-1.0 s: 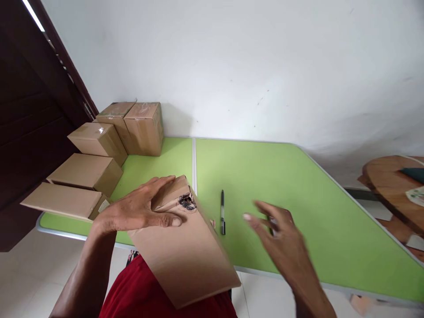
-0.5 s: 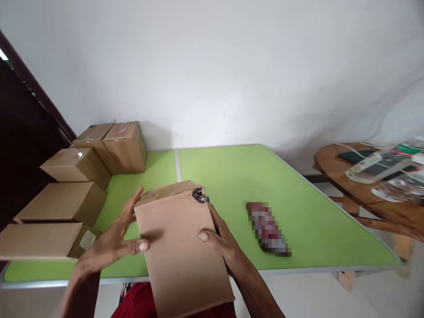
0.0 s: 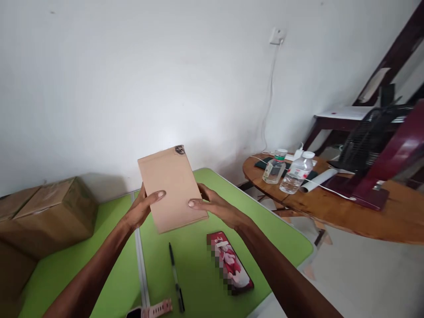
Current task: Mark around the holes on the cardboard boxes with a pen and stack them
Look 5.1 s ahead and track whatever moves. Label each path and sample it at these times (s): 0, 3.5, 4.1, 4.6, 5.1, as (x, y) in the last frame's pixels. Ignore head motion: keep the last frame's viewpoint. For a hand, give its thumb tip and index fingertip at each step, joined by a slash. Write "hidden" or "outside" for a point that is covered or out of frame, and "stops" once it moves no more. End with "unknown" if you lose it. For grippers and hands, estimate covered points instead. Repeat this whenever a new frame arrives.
cardboard box with a torn corner hole: (172, 188) (190, 175) stops
left hand: (164, 192)/(160, 176) outside outside outside outside

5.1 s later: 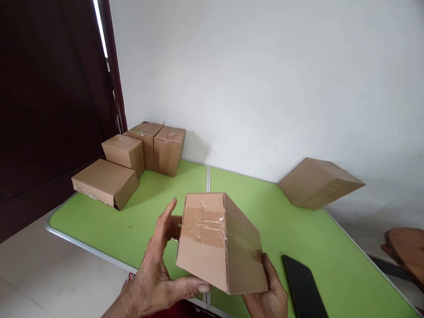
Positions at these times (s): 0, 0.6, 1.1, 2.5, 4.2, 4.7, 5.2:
long taped cardboard box with a round hole: (219, 243) (228, 248) (202, 233) (195, 214) (206, 244) (184, 267) (200, 266)
left hand: (204, 283)/(171, 200) (187, 230)/(171, 186) (145, 205)/(153, 200) (155, 199)/(154, 198) (144, 196)/(154, 187) (181, 216)/(179, 196) (200, 228)/(197, 202)
right hand: (263, 253)/(245, 244) (288, 272)/(261, 243) (263, 271)/(253, 217) (255, 235)/(249, 192) unknown

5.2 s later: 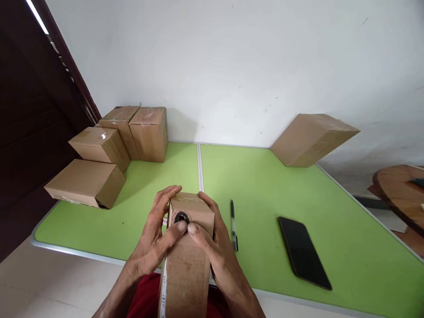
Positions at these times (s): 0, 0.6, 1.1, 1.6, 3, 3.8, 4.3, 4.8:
long taped cardboard box with a round hole: (188, 258) (196, 262) (192, 265) (190, 262) (191, 265) (192, 266) (192, 267) (187, 265)
black and clear pen: (233, 225) (233, 225) (232, 225) (338, 243) (247, 281) (261, 280) (267, 268) (246, 238)
left hand: (183, 218)/(181, 188) (189, 224)/(189, 194) (191, 241)/(184, 196) (198, 260)/(181, 191) (194, 265)/(190, 194) (194, 264)/(188, 195) (197, 267)/(191, 195) (192, 253)/(182, 196)
right hand: (189, 219)/(198, 194) (198, 231)/(206, 198) (240, 215)/(225, 210) (274, 210)/(279, 214) (205, 248)/(203, 254) (220, 246)/(223, 257) (218, 232)/(221, 236) unknown

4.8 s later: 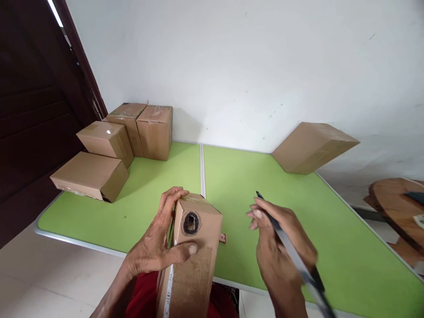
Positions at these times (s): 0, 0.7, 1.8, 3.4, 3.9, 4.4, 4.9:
long taped cardboard box with a round hole: (191, 258) (206, 259) (200, 258) hidden hidden hidden (199, 263)
black and clear pen: (246, 238) (233, 225) (237, 224) stops
black smartphone: (301, 251) (301, 251) (301, 251) (215, 277) (207, 267) (231, 265) (272, 244)
left hand: (195, 247)/(187, 193) (206, 230)/(200, 195) (195, 218)/(192, 196) unknown

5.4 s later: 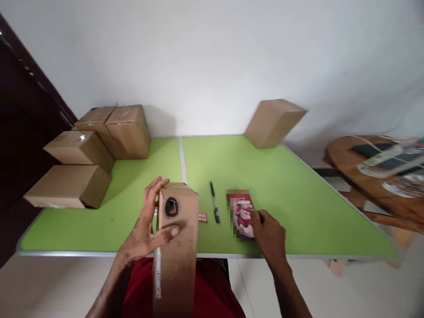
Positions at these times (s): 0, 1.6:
long taped cardboard box with a round hole: (176, 247) (200, 157)
black smartphone: (242, 215) (256, 216)
left hand: (177, 227)/(166, 183) (192, 191)/(172, 163)
right hand: (251, 211)/(251, 220) (213, 180)/(210, 168)

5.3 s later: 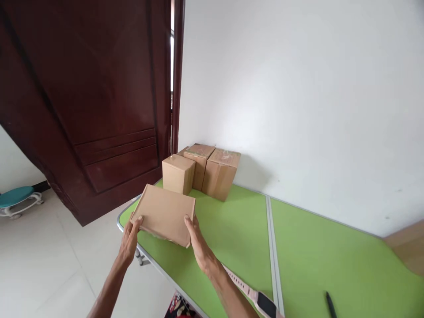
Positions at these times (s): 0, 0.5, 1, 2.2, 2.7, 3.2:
flat wide cardboard box: (164, 215) (270, 263) (322, 265) (312, 265) (299, 292) (277, 276)
left hand: (141, 214)/(140, 213) (198, 240)/(195, 245) (207, 223)/(210, 235) (208, 228)/(216, 218) (215, 254)/(205, 238) (210, 265)/(195, 235)
right hand: (186, 214)/(188, 207) (317, 281)/(278, 241) unknown

